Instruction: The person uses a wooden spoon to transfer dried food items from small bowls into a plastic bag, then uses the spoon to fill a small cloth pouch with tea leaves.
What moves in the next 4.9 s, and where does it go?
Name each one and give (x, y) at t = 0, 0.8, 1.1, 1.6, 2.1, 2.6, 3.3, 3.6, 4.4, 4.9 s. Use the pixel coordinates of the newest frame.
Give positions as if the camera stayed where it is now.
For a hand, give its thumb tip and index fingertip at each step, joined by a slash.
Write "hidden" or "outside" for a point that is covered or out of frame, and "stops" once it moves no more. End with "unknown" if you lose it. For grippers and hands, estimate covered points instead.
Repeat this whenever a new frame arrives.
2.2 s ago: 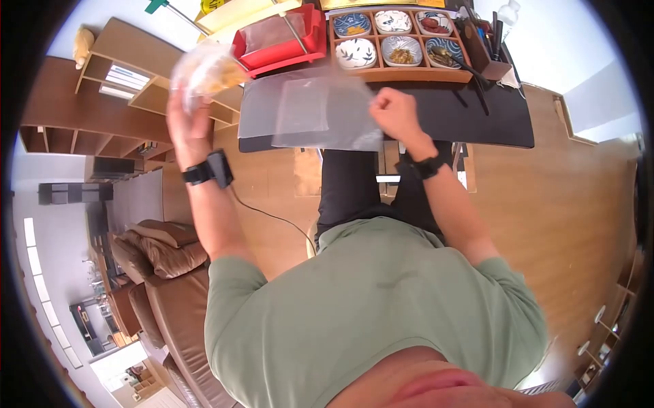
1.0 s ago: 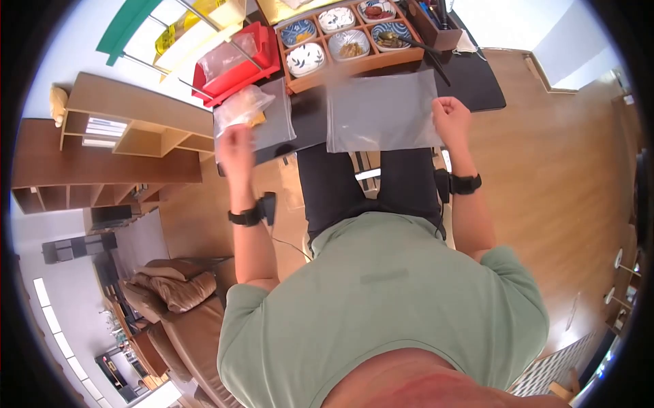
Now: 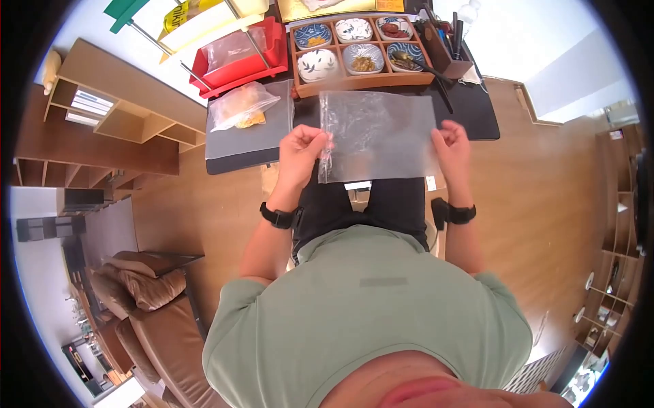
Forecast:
clear zip bag: (377, 136) (377, 140) (365, 161) (363, 118) (352, 109) (355, 123) (350, 116) (355, 111) (361, 96) (364, 104)
left hand: (325, 136)/(323, 137) (349, 146)/(346, 136) (339, 138)/(333, 108) (312, 103)/(327, 78) (302, 56)/(315, 47) (331, 109)/(324, 98) (315, 101)/(320, 101) (318, 102)/(333, 91) (358, 90)/(352, 87) (371, 99)/(371, 91)
right hand: (435, 130)/(439, 129) (371, 137)/(369, 143) (362, 153)/(371, 154) (383, 53)/(393, 39) (390, 58)/(388, 57) (386, 69)/(385, 70) (378, 86)/(399, 48) (373, 110)/(379, 106) (352, 141)/(352, 114) (355, 148)/(351, 118)

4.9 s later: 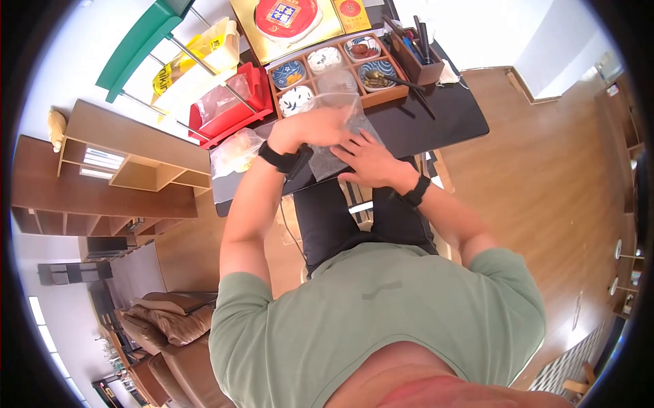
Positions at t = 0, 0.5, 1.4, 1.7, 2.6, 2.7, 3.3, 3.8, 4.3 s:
clear zip bag: (342, 133) (345, 146) (337, 145) (339, 140) (345, 140) (345, 140) (343, 139) stops
dark wooden tongs: (402, 82) (402, 82) (402, 82) (402, 82) (412, 86) (412, 85) (405, 83) (372, 61) (351, 61)
left hand: (346, 127)/(347, 119) (344, 146)/(350, 139) (302, 146)/(308, 141) (296, 136)/(299, 134) (304, 142)/(305, 140) (304, 142)/(306, 140) (311, 148)/(312, 143) (308, 140)/(309, 135) (309, 124)/(310, 123)
right hand: (342, 175)/(334, 148) (364, 139)/(359, 129) (364, 135)/(365, 129) (385, 117)/(374, 98) (431, 101)/(435, 102) (435, 103)/(439, 103) (425, 92)/(427, 84) (389, 47)/(385, 49) (353, 52)/(354, 57)

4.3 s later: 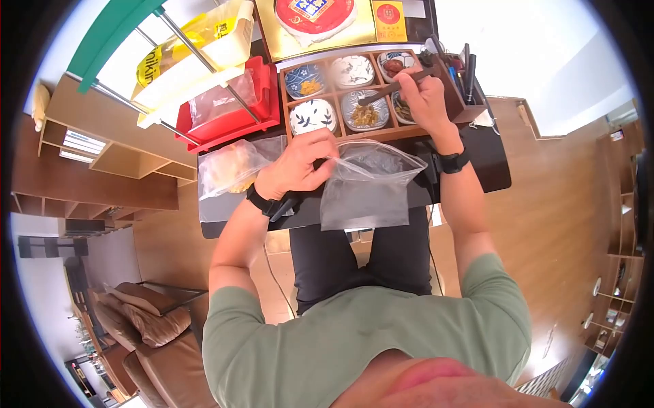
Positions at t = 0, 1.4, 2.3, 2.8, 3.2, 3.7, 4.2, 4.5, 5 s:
dark wooden tongs: (395, 87) (397, 94) (393, 105) (397, 102) (418, 103) (407, 102) (385, 104) stops
dried flower bud: hidden hidden hidden hidden (375, 117) (358, 189) stops
right hand: (400, 76)/(397, 81) (395, 87)/(399, 90) (386, 102)/(390, 103) (389, 100)/(391, 95) (425, 91)/(425, 89) (414, 92)/(411, 91) (380, 105)/(379, 100) stops

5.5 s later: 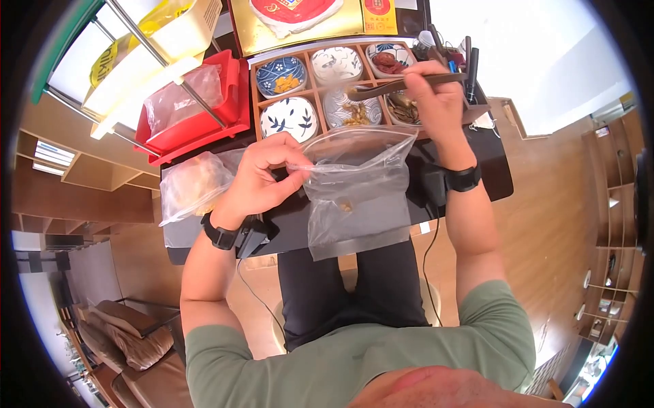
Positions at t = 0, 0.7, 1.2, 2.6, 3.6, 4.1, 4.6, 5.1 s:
dark wooden tongs: (406, 85) (416, 87) (395, 96) (382, 101) (380, 103) (377, 103) (375, 104) (422, 89)
right hand: (402, 80)/(400, 78) (428, 73)/(423, 77) (386, 93)/(392, 92) (375, 103)/(377, 95) (374, 102)/(371, 97) (369, 106)/(368, 98) (369, 105)/(367, 98) (431, 83)/(426, 79)

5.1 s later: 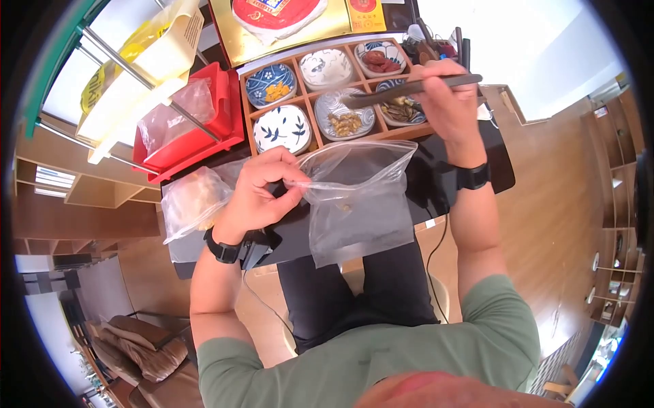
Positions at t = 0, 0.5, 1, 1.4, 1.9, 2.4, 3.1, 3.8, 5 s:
dark wooden tongs: (412, 89) (403, 128) (385, 97) (387, 88) (378, 94) (375, 98) (389, 88) (383, 95) (383, 91)
dried flower bud: (345, 101) (347, 185) stops
right hand: (421, 81)/(415, 78) (410, 118)/(405, 119) (382, 91)/(383, 91) (382, 87)/(384, 86) (372, 95)/(373, 90) (369, 99)/(371, 92) (383, 83)/(385, 80) (373, 96)/(377, 93) (376, 92)/(379, 89)

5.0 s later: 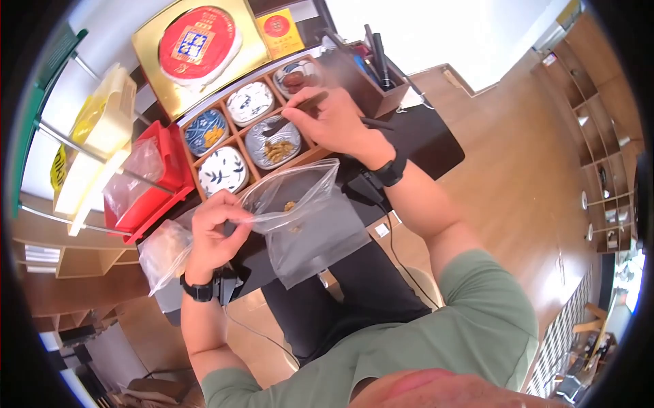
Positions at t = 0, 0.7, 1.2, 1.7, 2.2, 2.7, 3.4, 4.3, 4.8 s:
clear zip bag: (309, 222) (303, 222) (306, 222) (304, 223) (304, 225) (303, 224) (299, 225) (295, 225) (296, 220)
dark wooden tongs: (294, 113) (295, 117) (296, 118) (298, 122) (287, 135) (289, 136) (288, 128) (313, 111) (296, 118)
right hand: (288, 116)/(291, 112) (288, 114)/(292, 111) (289, 118)/(289, 113) (288, 124)/(290, 121) (279, 139)/(281, 134) (283, 139)/(283, 133) (279, 134)/(283, 127) (321, 98)/(315, 98) (293, 116)/(293, 113)

